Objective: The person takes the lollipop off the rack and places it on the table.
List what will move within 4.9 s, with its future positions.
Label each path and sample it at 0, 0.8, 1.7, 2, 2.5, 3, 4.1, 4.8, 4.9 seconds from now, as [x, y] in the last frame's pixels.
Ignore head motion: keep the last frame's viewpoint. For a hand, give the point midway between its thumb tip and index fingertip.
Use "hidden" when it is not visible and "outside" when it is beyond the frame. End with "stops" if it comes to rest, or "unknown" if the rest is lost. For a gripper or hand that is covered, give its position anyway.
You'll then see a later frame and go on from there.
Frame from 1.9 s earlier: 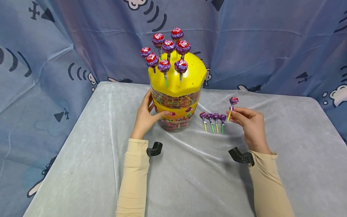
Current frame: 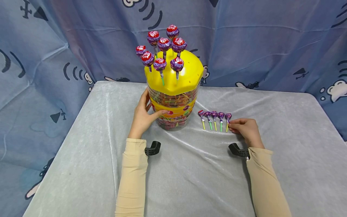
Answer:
purple lollipop with yellow stick: [177, 70] [177, 70] [177, 70] [177, 70] [177, 70] [176, 69] [191, 65] [214, 89] [217, 93]
right hand: [235, 123] [232, 111] [197, 84] [188, 80] [183, 78] [183, 76] [192, 70] [217, 94] [220, 97]

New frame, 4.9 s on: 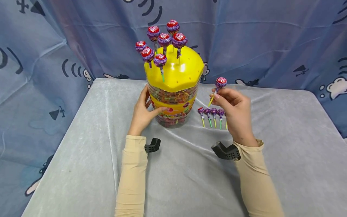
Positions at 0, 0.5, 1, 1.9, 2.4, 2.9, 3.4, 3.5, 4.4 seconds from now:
purple lollipop with yellow stick: [217, 90] [232, 101] [238, 110] [236, 117] stops
right hand: [220, 94] [235, 105] [240, 112] [240, 119] [240, 120] [239, 120] [242, 113] [241, 111] [206, 74]

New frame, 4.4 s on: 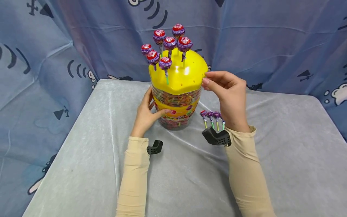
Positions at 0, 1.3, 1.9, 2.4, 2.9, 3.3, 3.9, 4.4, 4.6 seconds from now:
purple lollipop with yellow stick: [184, 51] [184, 51] [187, 48] [197, 47] [209, 66] [212, 81] [214, 107] [210, 126] [209, 131]
right hand: [210, 77] [188, 59] [190, 56] [197, 53] [210, 70] [213, 87] [218, 111] [214, 129] [214, 133]

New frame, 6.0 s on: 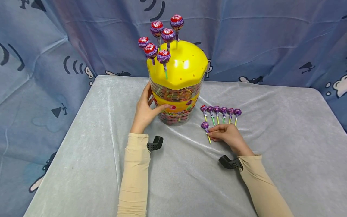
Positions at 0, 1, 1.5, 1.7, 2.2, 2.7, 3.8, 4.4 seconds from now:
purple lollipop with yellow stick: [177, 29] [177, 29] [177, 29] [177, 29] [177, 29] [178, 29] [184, 23] [200, 37]
right hand: [215, 132] [217, 98] [212, 76] [209, 67] [191, 45] [186, 37] [186, 29] [201, 40]

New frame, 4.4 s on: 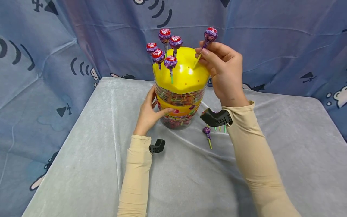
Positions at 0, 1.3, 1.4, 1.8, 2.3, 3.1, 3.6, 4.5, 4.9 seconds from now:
purple lollipop with yellow stick: [206, 44] [221, 113] [221, 116] [220, 125] [218, 132] [216, 135] stops
right hand: [206, 47] [225, 114] [226, 118] [224, 126] [222, 134] [222, 135] [220, 136] [224, 128] [219, 116]

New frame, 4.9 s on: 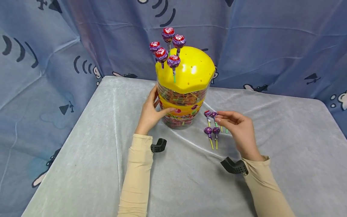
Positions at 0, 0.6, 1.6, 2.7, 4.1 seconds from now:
purple lollipop with green stick: [174, 68] [174, 68] [174, 68] [180, 64] [219, 106]
right hand: [222, 116] [203, 98] [181, 73] [185, 67] [224, 107]

